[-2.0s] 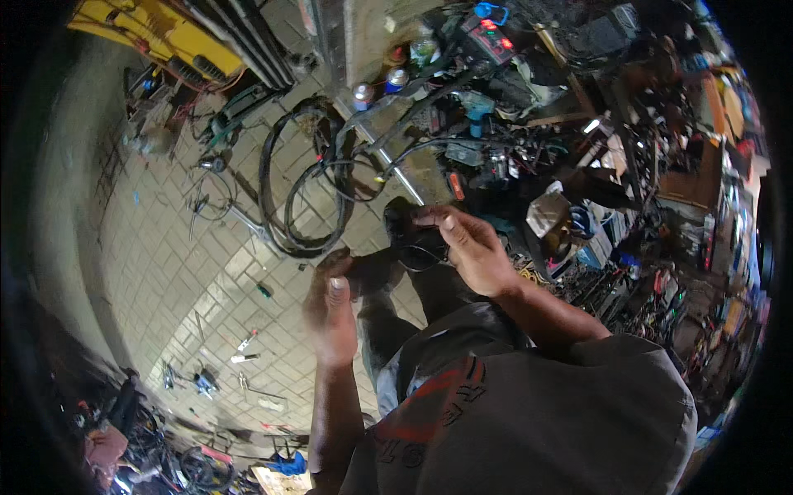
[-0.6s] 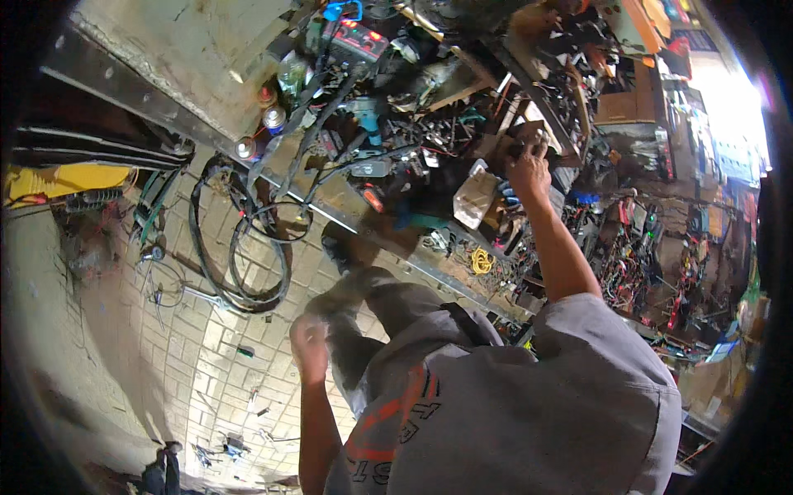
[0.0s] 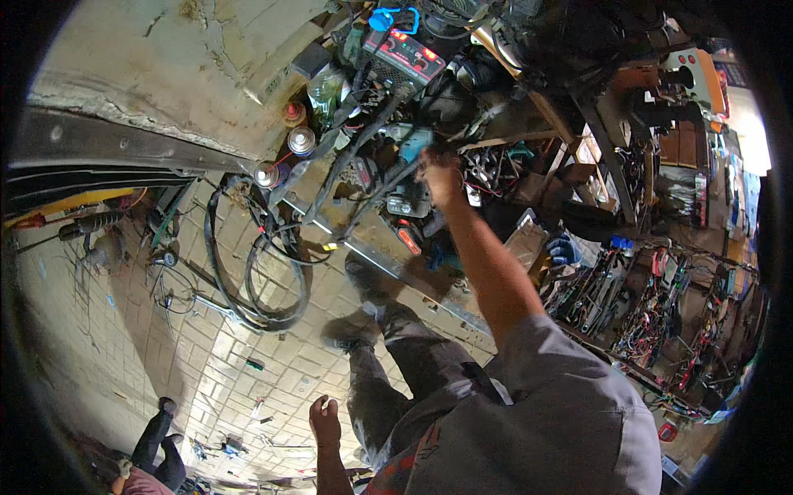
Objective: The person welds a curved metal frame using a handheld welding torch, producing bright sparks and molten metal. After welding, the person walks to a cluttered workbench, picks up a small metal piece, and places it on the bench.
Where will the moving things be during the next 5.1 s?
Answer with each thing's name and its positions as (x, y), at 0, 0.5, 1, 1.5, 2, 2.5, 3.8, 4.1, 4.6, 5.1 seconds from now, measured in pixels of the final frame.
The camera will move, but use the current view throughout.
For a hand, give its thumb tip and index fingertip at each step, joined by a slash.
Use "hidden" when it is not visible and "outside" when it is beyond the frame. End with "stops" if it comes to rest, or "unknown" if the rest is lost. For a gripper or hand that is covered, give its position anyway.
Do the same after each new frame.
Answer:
black welding torch with cable: (431, 157) (491, 77) hidden hidden hidden hidden hidden hidden hidden hidden
teal cordless power tool: (413, 158) (413, 158) (413, 158) (427, 181) (555, 157) hidden hidden hidden hidden hidden
black cordless drill: hidden (448, 209) (448, 209) (448, 209) (448, 209) (448, 209) (448, 209) (448, 209) (453, 217) (535, 202)
left hand: (332, 402)/(327, 398) (336, 385)/(331, 383) (333, 371)/(328, 367) (323, 383)/(322, 380) (307, 362)/(307, 362) (331, 364)/(328, 359) (326, 362)/(325, 360) (323, 362)/(322, 360) (327, 367)/(324, 362) (332, 357)/(330, 354)
right hand: (424, 145)/(426, 151) (495, 47)/(491, 54) (447, 107)/(451, 109) (412, 198)/(423, 192) (530, 162)/(540, 161) (389, 182)/(390, 189) (572, 127)/(582, 128) (561, 125)/(566, 126) (425, 221)/(429, 227) (508, 219)/(519, 213)

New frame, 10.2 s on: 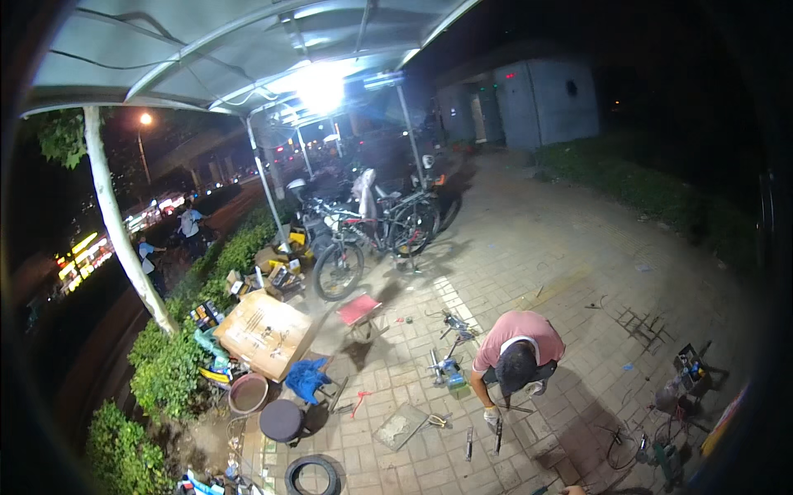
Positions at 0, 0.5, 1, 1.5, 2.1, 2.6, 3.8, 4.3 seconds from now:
left hand: outside outside outside outside outside outside outside/(447, 484) (394, 478)/(412, 480)
right hand: outside/(562, 494) (540, 491)/(547, 489) (280, 481)/(271, 464) (371, 485)/(389, 477) (518, 477)/(525, 468) outside (473, 486)/(461, 490) outside/(399, 480)

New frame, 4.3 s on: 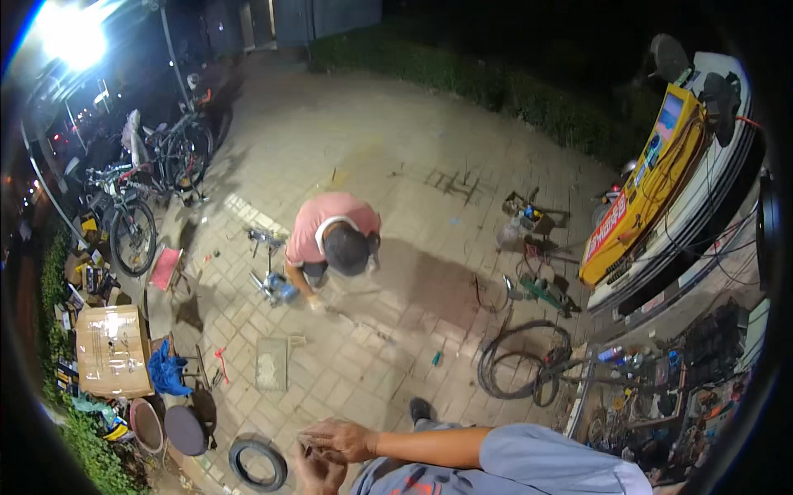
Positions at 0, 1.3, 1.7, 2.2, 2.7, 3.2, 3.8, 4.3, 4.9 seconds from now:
left hand: (299, 439)/(314, 430) (457, 427)/(454, 413) (469, 425)/(467, 410) (459, 426)/(455, 414) (347, 439)/(342, 429) (332, 441)/(329, 442) (354, 392)/(353, 395) (375, 276)/(374, 281) (406, 221)/(405, 228)
right hand: (325, 453)/(305, 439) outside outside (186, 492)/outside (383, 360)/(375, 366) (495, 437)/(500, 443) (560, 206)/(558, 200) (494, 65)/(491, 57) (510, 204)/(508, 205)

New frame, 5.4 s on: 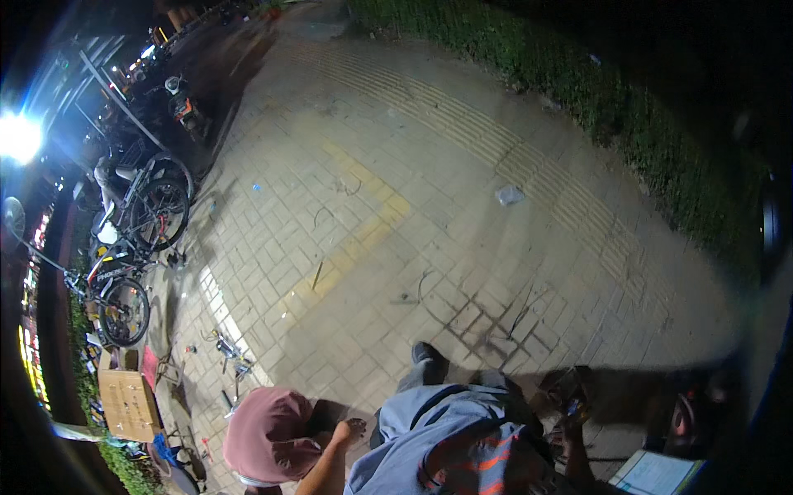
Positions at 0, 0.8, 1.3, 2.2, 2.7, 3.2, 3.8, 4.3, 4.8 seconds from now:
left hand: (361, 423)/(365, 423) (365, 410)/(368, 416) (363, 325)/(363, 330) (405, 201)/(403, 205) (463, 147)/(461, 154) (480, 136)/(480, 142) (503, 83)/(505, 89) (530, 79)/(532, 82) (524, 73)/(527, 75)
right hand: (562, 411)/(559, 415) (549, 309)/(549, 313) (548, 304)/(546, 309) (558, 280)/(553, 285) (575, 222)/(573, 226) (565, 99)/(566, 101) (512, 93)/(515, 95) (510, 107)/(508, 103) (515, 108)/(510, 104)

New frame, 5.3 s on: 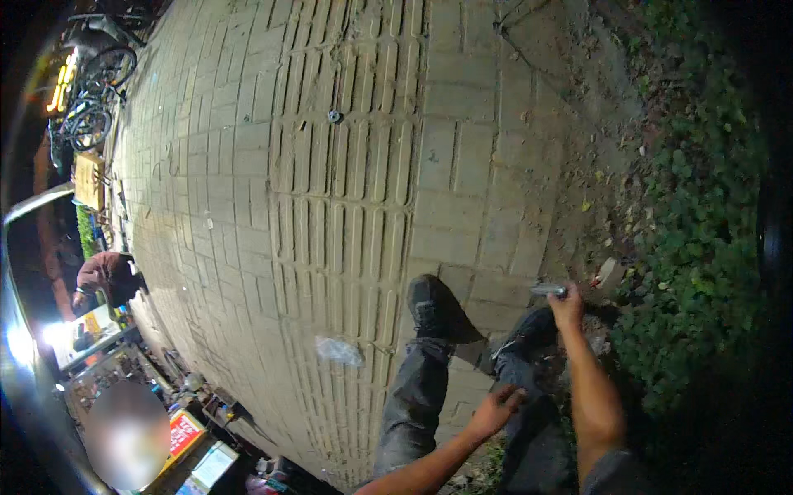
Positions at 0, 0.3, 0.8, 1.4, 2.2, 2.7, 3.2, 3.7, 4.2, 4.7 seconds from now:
silver metal footrest: (551, 291) (420, 356) (287, 311) (226, 228) (64, 240) hidden (30, 194) (44, 168) (48, 169) (62, 189)
small round metal piece: (335, 116) (335, 116) (335, 116) (337, 120) (58, 202) hidden (25, 185) (42, 160) (45, 163) (72, 157)
left hand: (518, 392)/(519, 394) (425, 351)/(457, 353) (316, 298)/(329, 300) (243, 240)/(259, 242) (75, 254)/(78, 238) (23, 225)/(26, 220) (34, 192)/(36, 189) (48, 168)/(50, 166) (50, 167)/(53, 165) (66, 191)/(68, 188)
right hand: (551, 296)/(563, 284) (452, 364)/(468, 342) (395, 229)/(411, 218) (356, 125)/(358, 110) (76, 200)/(89, 192) unknown

